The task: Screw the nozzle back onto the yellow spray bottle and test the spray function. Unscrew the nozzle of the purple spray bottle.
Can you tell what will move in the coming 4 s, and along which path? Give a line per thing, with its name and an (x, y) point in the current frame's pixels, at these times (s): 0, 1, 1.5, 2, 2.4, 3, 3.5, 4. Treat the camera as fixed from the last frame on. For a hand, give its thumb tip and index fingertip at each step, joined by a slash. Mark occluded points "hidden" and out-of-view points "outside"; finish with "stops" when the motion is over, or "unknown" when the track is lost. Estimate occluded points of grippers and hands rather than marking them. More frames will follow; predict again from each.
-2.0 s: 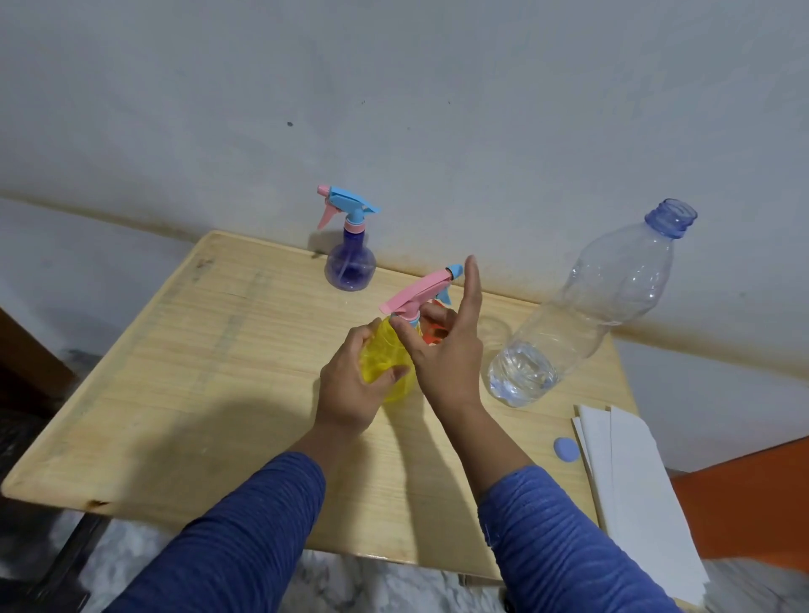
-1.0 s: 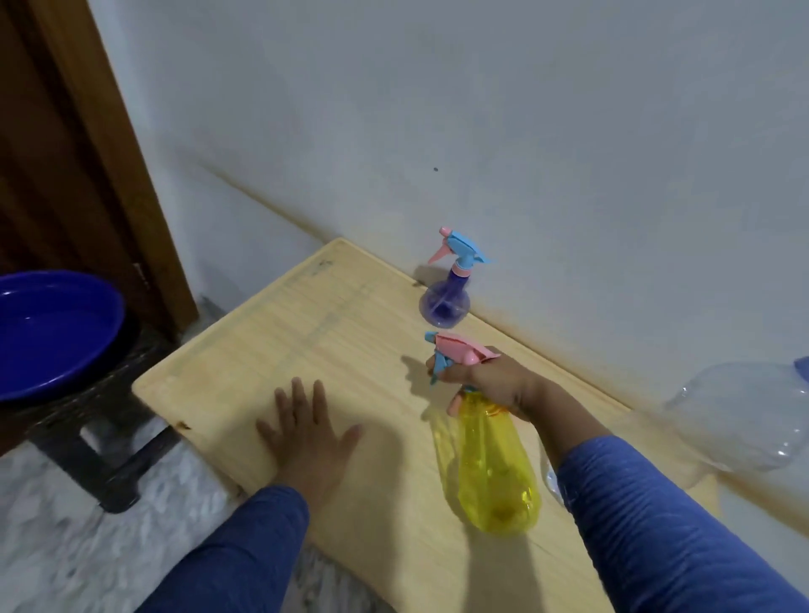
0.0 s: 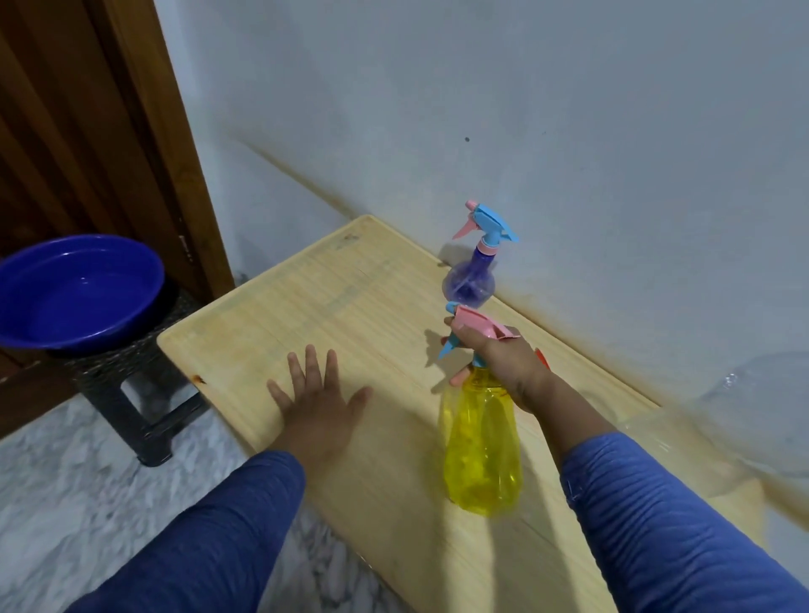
yellow spray bottle: (482, 430) (483, 316) (531, 293) (532, 304) (532, 304) (534, 296) stops
left hand: (367, 381)/(328, 347) (479, 351)/(469, 290) (526, 319)/(522, 267) (535, 332)/(519, 282) (533, 333)/(516, 276) (476, 296)/(465, 263) (463, 290)/(464, 256) (455, 291)/(455, 258)
right hand: (451, 320)/(444, 324) (464, 290)/(506, 273) (521, 273)/(555, 253) (528, 295)/(558, 274) (528, 290)/(568, 270) (491, 288)/(513, 278) (464, 275)/(483, 257) (456, 274)/(473, 259)

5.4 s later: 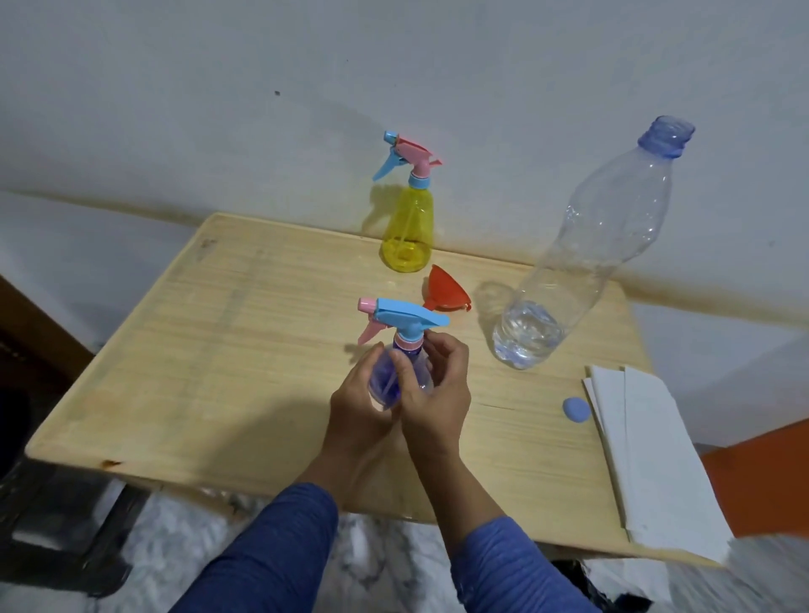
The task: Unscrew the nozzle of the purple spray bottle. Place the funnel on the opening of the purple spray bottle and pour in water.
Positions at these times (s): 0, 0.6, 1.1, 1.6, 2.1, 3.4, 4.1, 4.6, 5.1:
blue spray nozzle with pink trigger: (403, 319) (400, 318) (409, 327) (410, 325) (415, 321) (467, 245) (460, 360) stops
red funnel: (444, 292) (444, 292) (444, 292) (444, 292) (444, 292) (444, 292) (444, 292) (442, 291) (447, 254)
left hand: (410, 395)/(386, 346) (413, 394)/(387, 349) (403, 395)/(387, 342) (411, 398)/(396, 345) (413, 400)/(393, 346) (418, 400)/(388, 344) (415, 398)/(383, 344) (426, 392)/(387, 340) (423, 398)/(387, 341)
right hand: (393, 354)/(422, 336) (391, 339)/(423, 313) (400, 345)/(420, 302) (401, 349)/(424, 296) (399, 351)/(441, 280) (477, 274)/(491, 230) (460, 366)/(480, 343) (452, 291)/(466, 268) (474, 264)/(471, 240)

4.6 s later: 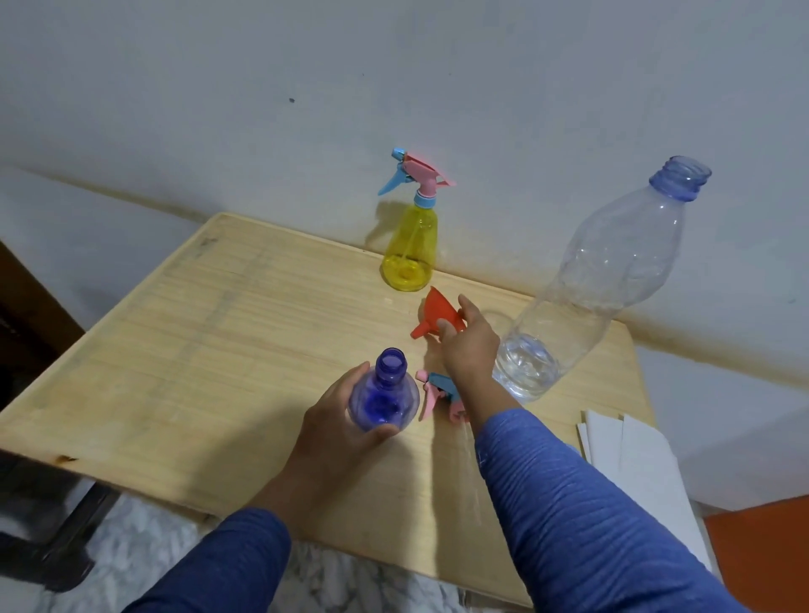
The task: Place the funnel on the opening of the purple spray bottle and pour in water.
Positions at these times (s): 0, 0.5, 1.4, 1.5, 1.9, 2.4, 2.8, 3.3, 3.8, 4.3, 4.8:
red funnel: (437, 315) (443, 278) (394, 339) stops
large clear plastic water bottle: (597, 283) (597, 283) (597, 283) (597, 283) (597, 283) (578, 279) (534, 302) (557, 349) (571, 347) (591, 343) (606, 337)
right hand: (446, 316)/(464, 293) (468, 292)/(467, 266) (421, 381)/(409, 344) (437, 364)/(446, 306) (581, 270)/(723, 217) (538, 268)/(667, 204) (509, 299)/(554, 193) (536, 365)/(498, 263) (559, 358)/(490, 282) (559, 349)/(487, 282) (554, 350)/(479, 289)

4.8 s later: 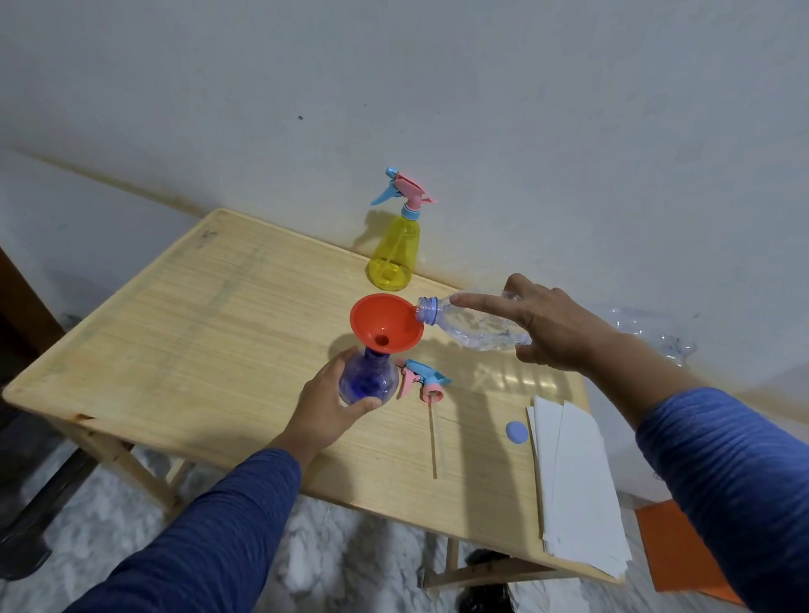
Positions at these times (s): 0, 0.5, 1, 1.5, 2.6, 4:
red funnel: (387, 324) (387, 324) (387, 324) (387, 324) (387, 324) (411, 283)
large clear plastic water bottle: (546, 326) (549, 323) (550, 326) (531, 331) (548, 307) (548, 307)
right hand: (509, 337)/(455, 284) (507, 329)/(450, 284) (512, 334)/(458, 284) (505, 330)/(528, 242) (520, 320)/(630, 274) (444, 296)/(428, 264)

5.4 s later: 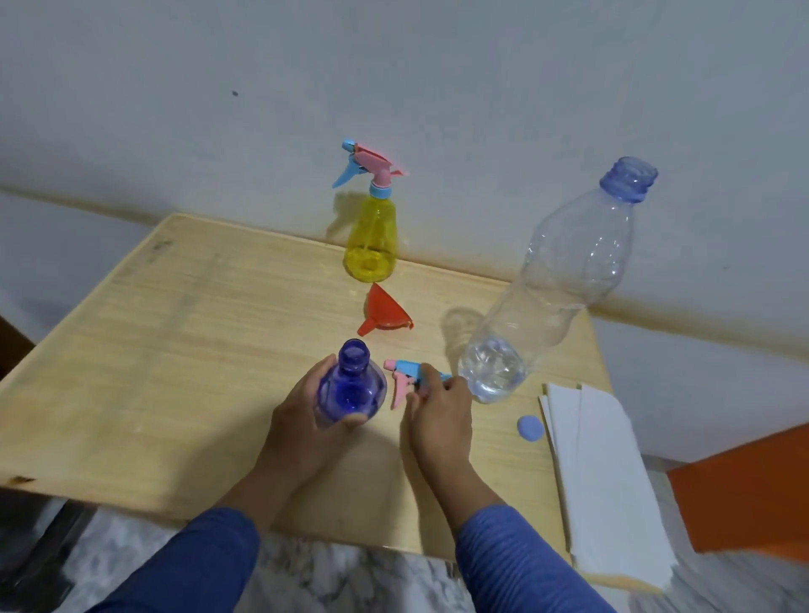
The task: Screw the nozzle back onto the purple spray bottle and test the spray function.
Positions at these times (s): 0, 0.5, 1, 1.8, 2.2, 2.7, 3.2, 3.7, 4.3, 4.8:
blue spray nozzle with pink trigger: (413, 374) (409, 227) (369, 229) (365, 324) (360, 327) (359, 323) (354, 320) (350, 319) (353, 318) (356, 324)
left hand: (379, 410)/(343, 354) (366, 420)/(339, 359) (362, 421)/(340, 359) (362, 418)/(340, 358) stops
right hand: (418, 392)/(422, 367) (406, 261)/(461, 197) (358, 261)/(416, 185) (340, 356)/(363, 290) (351, 359)/(339, 299) (340, 356)/(338, 300) (336, 358)/(336, 299) (348, 355)/(332, 302) (347, 354)/(340, 303) (343, 355)/(351, 303)

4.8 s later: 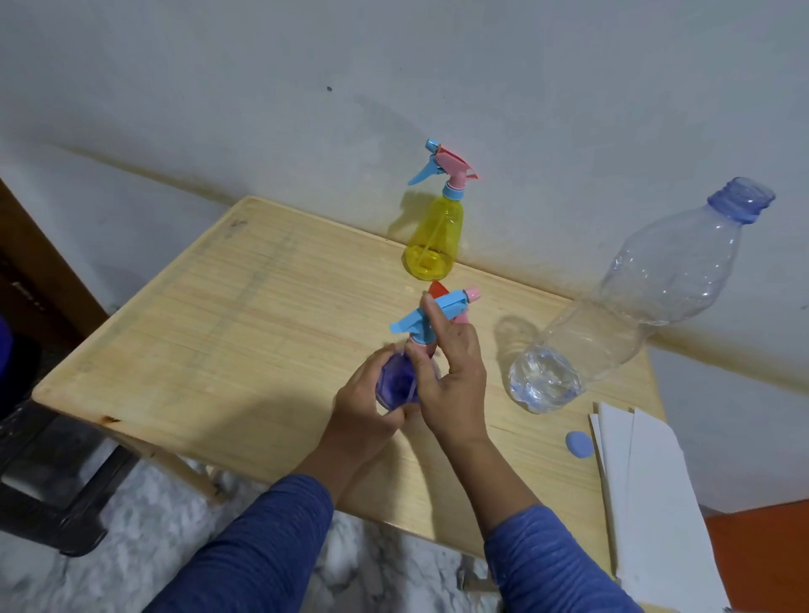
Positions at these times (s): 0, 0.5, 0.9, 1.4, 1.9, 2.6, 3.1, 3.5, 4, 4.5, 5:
purple spray bottle body: (401, 379) (401, 379) (400, 380) (403, 379) (400, 380) (401, 379) (401, 379) (400, 376) (445, 402) (453, 411) (454, 411)
blue spray nozzle with pink trigger: (432, 315) (437, 317) (434, 311) (434, 315) (434, 319) (434, 320) (435, 322) (436, 312) (421, 296) (407, 314) (411, 313)
left hand: (416, 404)/(402, 347) (416, 400)/(399, 347) (417, 404)/(405, 347) (418, 404)/(403, 350) (418, 402)/(400, 348) (417, 406)/(400, 347) (414, 405)/(397, 349) (416, 399)/(396, 349) (318, 370)/(253, 341) (322, 376)/(254, 344) (324, 377)/(254, 345)
right hand: (412, 344)/(430, 294) (414, 341)/(444, 292) (408, 342)/(438, 290) (407, 344)/(449, 291) (413, 343)/(448, 294) (413, 346)/(441, 291) (410, 348)/(478, 287) (407, 334)/(476, 289) (403, 331)/(389, 307) (394, 343)/(374, 316) (389, 335)/(377, 315)

